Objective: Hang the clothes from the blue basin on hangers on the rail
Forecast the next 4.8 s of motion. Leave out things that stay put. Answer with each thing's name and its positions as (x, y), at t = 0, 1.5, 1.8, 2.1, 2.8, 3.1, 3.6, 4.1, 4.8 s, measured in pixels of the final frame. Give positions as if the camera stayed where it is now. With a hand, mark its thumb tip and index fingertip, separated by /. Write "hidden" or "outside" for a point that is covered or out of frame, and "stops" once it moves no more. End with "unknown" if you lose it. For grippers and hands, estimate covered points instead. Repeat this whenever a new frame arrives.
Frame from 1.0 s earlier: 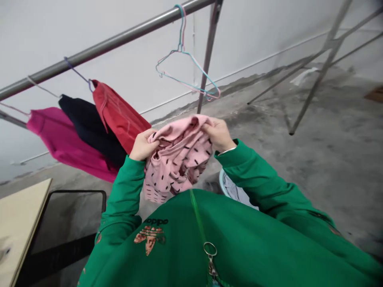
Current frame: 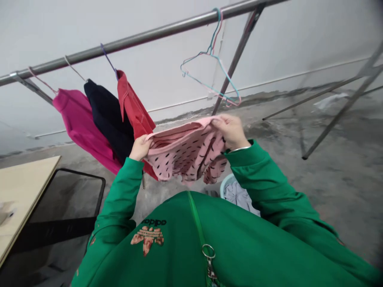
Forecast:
pink sweater with black dashes: (187, 151) (176, 178) (175, 174) (178, 167) (199, 165) (201, 161) (176, 167) (184, 166) (194, 164)
turquoise hanger: (211, 72) (202, 63) (197, 93) (175, 130) (204, 111) (208, 112) (238, 152) (214, 163) (206, 138)
left hand: (155, 139)/(154, 141) (179, 159)/(181, 168) (177, 149)/(177, 159) (187, 140)/(186, 149) (164, 149)/(165, 146) (176, 142)/(175, 144) (177, 132)/(175, 140) (191, 145)/(188, 152) (191, 130)/(187, 133)
right hand: (211, 120)/(212, 126) (226, 61)/(224, 62) (211, 101)/(214, 104) (191, 156)/(195, 149) (214, 140)/(222, 137) (219, 140)/(229, 138) (244, 147)/(233, 146) (202, 155)/(202, 160) (204, 159)/(200, 153)

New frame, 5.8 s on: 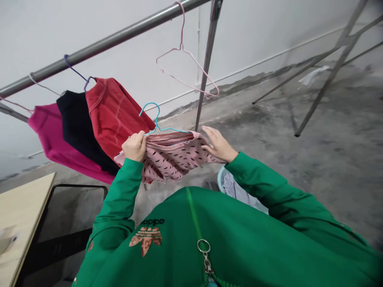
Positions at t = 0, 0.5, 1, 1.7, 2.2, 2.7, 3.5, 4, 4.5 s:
pink sweater with black dashes: (172, 156) (178, 154) (189, 148) (195, 142) (191, 142) (183, 140) (209, 162) (175, 131) (150, 128)
turquoise hanger: (159, 131) (167, 132) (177, 114) (191, 104) (187, 107) (171, 102) (179, 123) (126, 77) (113, 80)
left hand: (147, 135)/(145, 134) (156, 137)/(154, 135) (145, 142)/(142, 146) (153, 139)/(152, 135) (156, 129)/(156, 131) (129, 121)/(131, 124) (159, 138)/(156, 132) (159, 167)/(161, 166) (157, 174)/(160, 173)
right hand: (201, 147)/(199, 132) (198, 138)/(196, 138) (213, 115)/(209, 118) (229, 109)/(226, 112) (223, 113)/(220, 116) (241, 118)/(235, 119) (227, 142)/(220, 144) (162, 106)/(168, 109) (139, 101)/(142, 106)

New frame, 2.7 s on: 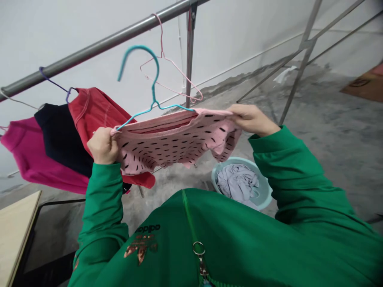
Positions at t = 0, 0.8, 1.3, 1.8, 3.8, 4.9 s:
pink sweater with black dashes: (174, 143) (201, 163) (165, 135) (140, 134) (134, 119) (134, 119)
turquoise hanger: (156, 109) (169, 129) (113, 88) (100, 90) hidden (106, 83)
light grey shirt: (237, 182) (237, 182) (237, 182) (237, 182) (254, 172) (178, 145)
left hand: (116, 130)/(118, 133) (149, 144)/(146, 139) (152, 174)/(154, 172) (150, 181)/(153, 180) (211, 170)/(207, 173) (151, 145)/(141, 131)
right hand: (225, 119)/(220, 120) (213, 144)/(208, 146) (147, 114)/(155, 116) (125, 109)/(129, 114) (264, 177)/(265, 179) (205, 124)/(210, 121)

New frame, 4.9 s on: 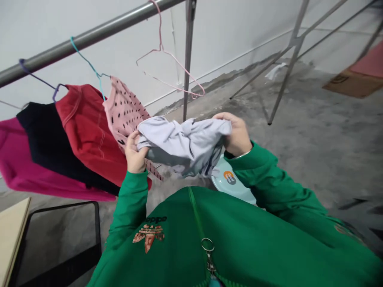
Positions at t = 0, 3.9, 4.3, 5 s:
light grey shirt: (183, 145) (217, 127) (220, 121) (178, 152)
left hand: (152, 146)/(141, 131) (193, 181)/(197, 171) (194, 168)/(194, 163) (146, 165)/(144, 157)
right hand: (209, 122)/(214, 119) (227, 83)/(210, 82) (242, 70)/(216, 67) (210, 113)/(204, 112)

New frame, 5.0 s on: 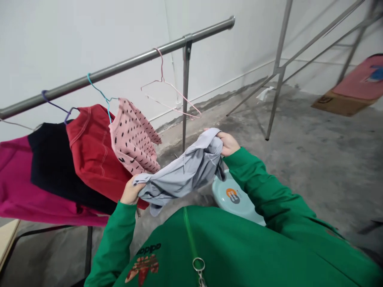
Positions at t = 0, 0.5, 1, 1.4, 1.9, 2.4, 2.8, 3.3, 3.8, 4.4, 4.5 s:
light grey shirt: (181, 174) (172, 193) (172, 186) (175, 187) (168, 171) (160, 160) (164, 159) (181, 168) (181, 154) (186, 158) (187, 159)
pink wire hanger: (168, 97) (168, 97) (166, 95) (165, 85) (211, 137) (218, 170) (179, 181) (198, 158) (200, 148) (198, 149) (197, 149)
left hand: (147, 183)/(145, 175) (162, 182)/(157, 174) (166, 171)/(160, 164) (170, 165)/(163, 159) (154, 145)/(149, 137) (155, 128)/(152, 124) (157, 128)/(156, 124) (149, 145)/(148, 144) (151, 129)/(152, 133) (161, 130)/(165, 132) (173, 136)/(173, 136)
right hand: (209, 133)/(204, 132) (189, 118)/(190, 109) (177, 91)/(176, 96) (179, 80)/(179, 86) (221, 123)/(220, 122) (226, 153)/(226, 158) (182, 167)/(183, 168) (207, 140)/(210, 144) (204, 132)/(212, 135) (197, 133)/(200, 138) (195, 134)/(197, 137)

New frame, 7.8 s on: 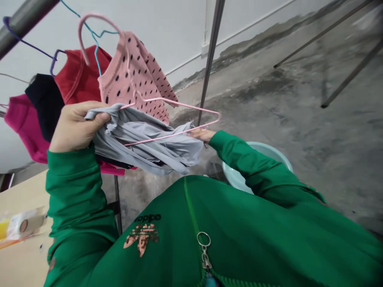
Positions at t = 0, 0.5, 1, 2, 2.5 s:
light grey shirt: (147, 140) (174, 131) (168, 131) (178, 125) (181, 132)
pink wire hanger: (156, 118) (152, 124) (149, 111) (169, 107) (185, 101)
left hand: (114, 115)/(112, 109) (120, 124)/(120, 118) (117, 116)/(120, 108) (138, 116)/(141, 116) (109, 98)/(113, 103)
right hand: (184, 136)/(183, 138) (224, 95)/(224, 94) (229, 129)/(213, 119) (206, 95)/(210, 97) (236, 84)/(236, 88)

